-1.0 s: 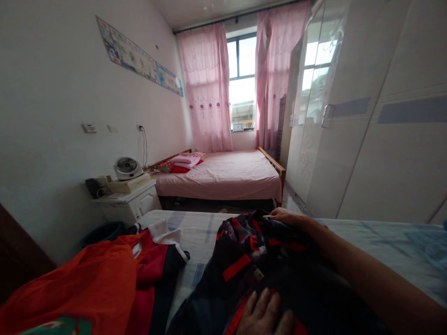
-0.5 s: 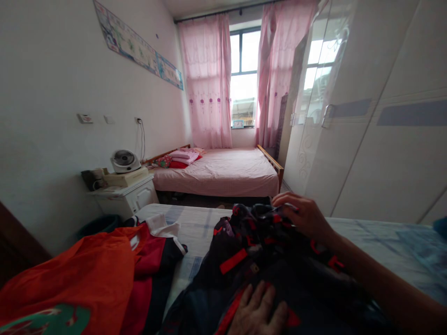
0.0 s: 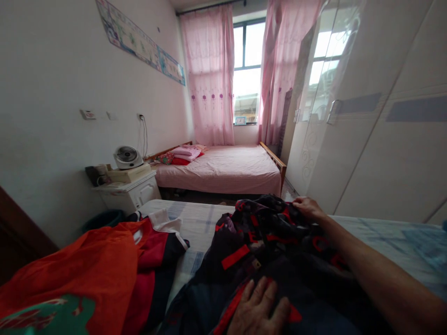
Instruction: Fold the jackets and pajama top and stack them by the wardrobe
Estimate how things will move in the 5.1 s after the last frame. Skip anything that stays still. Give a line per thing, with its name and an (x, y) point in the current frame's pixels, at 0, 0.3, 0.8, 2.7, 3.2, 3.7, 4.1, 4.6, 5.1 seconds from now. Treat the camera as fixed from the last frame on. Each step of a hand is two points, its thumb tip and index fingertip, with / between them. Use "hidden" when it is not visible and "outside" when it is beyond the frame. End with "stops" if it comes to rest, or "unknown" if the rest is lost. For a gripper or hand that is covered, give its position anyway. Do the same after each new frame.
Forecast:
black jacket with red print: (269, 262) (273, 261) (269, 288) outside outside outside outside (299, 331) outside
left hand: outside/(289, 300) outside/(288, 301) outside/(298, 303) unknown
right hand: (291, 197)/(293, 200) (296, 160)/(292, 160) (319, 306)/(306, 282) (295, 287)/(283, 279) (307, 280)/(303, 284) (341, 282)/(325, 273) (342, 279)/(316, 265) (308, 253)/(293, 238) (310, 233)/(299, 231)

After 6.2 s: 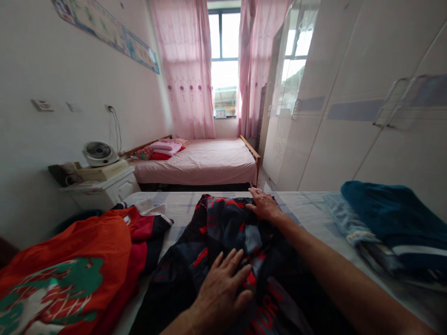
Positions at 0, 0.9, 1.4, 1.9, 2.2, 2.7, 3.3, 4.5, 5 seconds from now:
black jacket with red print: (241, 265) (239, 306) outside outside outside outside outside outside outside
left hand: (250, 292)/(255, 263) (238, 315)/(243, 284) outside outside/(138, 328) (234, 277)/(233, 249) (201, 273)/(193, 254) (160, 300)/(151, 279) outside/(373, 273) (320, 293)/(316, 270)
right hand: (248, 205)/(248, 189) (291, 317)/(281, 307) outside outside/(384, 334) (237, 276)/(244, 245) (292, 289)/(299, 264) (269, 291)/(273, 255) unknown

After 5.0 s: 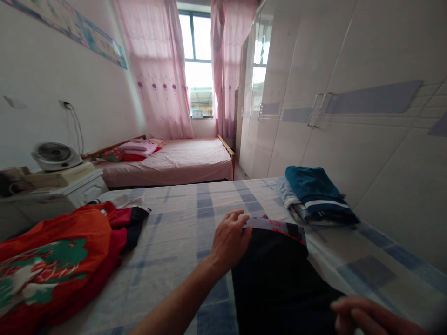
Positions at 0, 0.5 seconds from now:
left hand: (250, 227)/(252, 218) (251, 215)/(248, 225)

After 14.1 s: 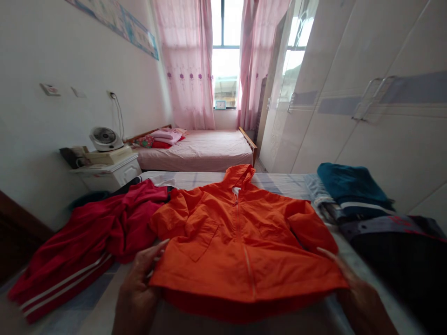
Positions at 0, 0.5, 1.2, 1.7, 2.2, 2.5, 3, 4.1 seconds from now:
orange hooded jacket: (241, 242) (245, 247) (240, 224) (240, 217) (240, 217) (238, 220) (237, 219) (226, 226)
left hand: (168, 268)/(167, 243) (178, 242)/(182, 228) (207, 185)/(203, 185) (230, 206)/(231, 195) (253, 234)/(256, 219) (269, 260)/(270, 253) (237, 213)/(238, 212) (207, 216)/(210, 206)

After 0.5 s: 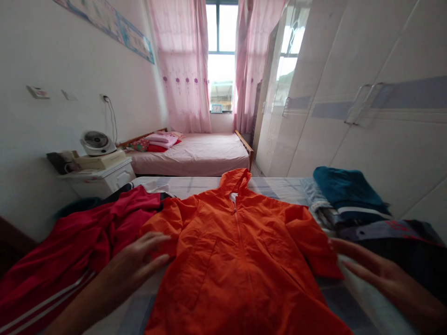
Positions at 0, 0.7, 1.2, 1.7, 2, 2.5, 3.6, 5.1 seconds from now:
orange hooded jacket: (241, 261) (236, 233) (236, 226) (236, 226) (234, 229) (233, 230) (222, 237) (235, 236)
left hand: (168, 258)/(174, 241) (202, 191)/(198, 192) (226, 214)/(227, 202) (250, 245)/(253, 228) (267, 274)/(268, 265) (233, 223)/(234, 220) (201, 226)/(205, 215) (203, 208)/(208, 207)

